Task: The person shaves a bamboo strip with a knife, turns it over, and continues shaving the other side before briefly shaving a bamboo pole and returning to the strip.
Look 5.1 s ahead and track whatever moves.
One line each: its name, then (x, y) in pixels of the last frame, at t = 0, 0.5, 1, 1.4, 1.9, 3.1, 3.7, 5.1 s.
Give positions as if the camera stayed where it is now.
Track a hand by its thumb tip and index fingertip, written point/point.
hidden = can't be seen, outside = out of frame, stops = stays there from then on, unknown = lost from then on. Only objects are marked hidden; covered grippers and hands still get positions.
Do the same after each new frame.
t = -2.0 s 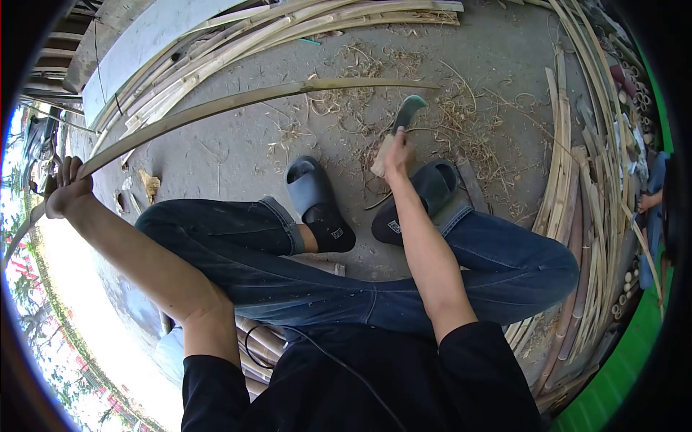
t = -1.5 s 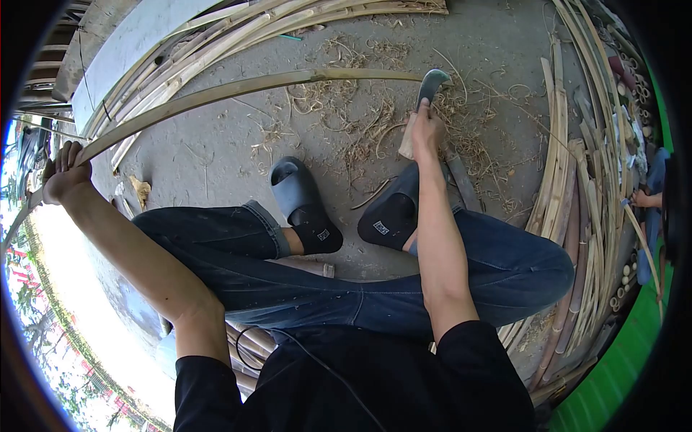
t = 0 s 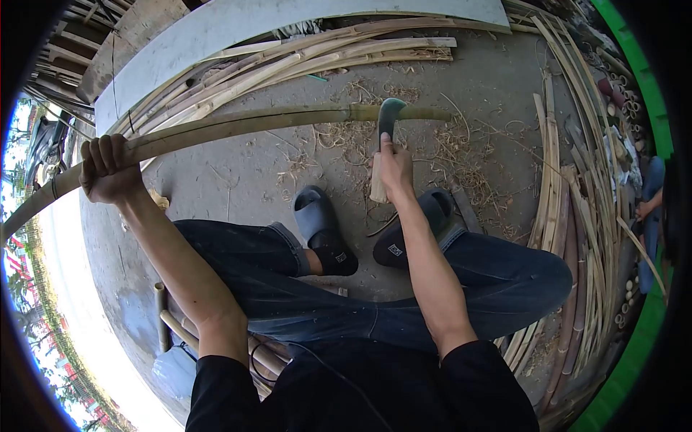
long bamboo strip: (216, 127) (216, 132) (213, 134) (220, 141) (235, 138) (199, 151) (201, 154) (184, 205)
hooked knife with wooden handle: (386, 140) (373, 138) (369, 136) (373, 154) (375, 153) (336, 158) (341, 161) (421, 162)
left hand: (86, 165)/(92, 174) (82, 167)/(90, 175) (82, 172)/(90, 178) (78, 185)/(85, 186) (80, 185)/(86, 185) (68, 197)/(75, 203) (64, 198)/(69, 206) (42, 266)/(46, 272)
right hand: (376, 136)/(368, 160) (371, 135)/(365, 157) (365, 132)/(358, 157) (376, 151)/(370, 177) (378, 146)/(371, 171) (336, 156)/(337, 178) (349, 173)/(363, 173) (422, 183)/(426, 164)

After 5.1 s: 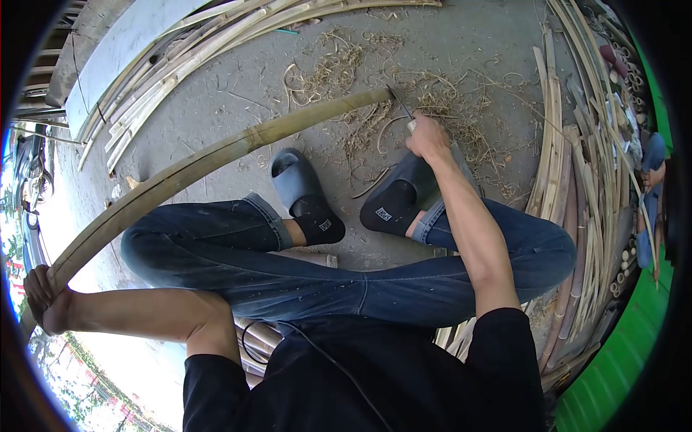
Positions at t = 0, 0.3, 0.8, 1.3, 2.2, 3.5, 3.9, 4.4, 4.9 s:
long bamboo strip: (151, 194) (141, 200) (184, 45) (290, 44) (307, 67) (337, 49) (325, 53) (323, 57) (311, 66)
hooked knife with wooden handle: (409, 116) (405, 108) (447, 59) (510, 78) (496, 83) (399, 69) (502, 74) (379, 62) (285, 107)
left hand: (33, 301)/(37, 305) (35, 300)/(40, 300) (44, 156)/(63, 158) (85, 199)/(120, 113) (123, 133)/(134, 126) (106, 138)/(116, 128) (100, 147)/(116, 146) (106, 144)/(118, 148) (137, 119)/(148, 123)
right hand: (411, 139)/(414, 118) (406, 128)/(416, 111) (452, 43)/(426, 30) (515, 49)/(506, 52) (479, 77)/(478, 84) (401, 85)/(415, 81) (501, 74)/(492, 87) (390, 71)/(386, 88) (302, 111)/(310, 119)

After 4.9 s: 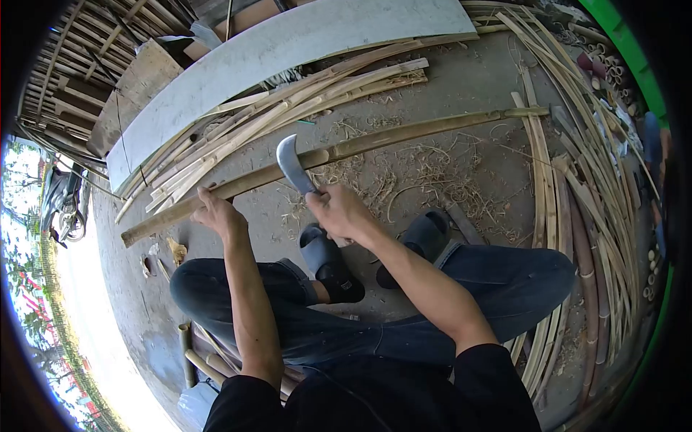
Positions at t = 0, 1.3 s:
long bamboo strip: (324, 156) (316, 167)
left hand: (198, 187)/(203, 191) (178, 205)/(200, 204)

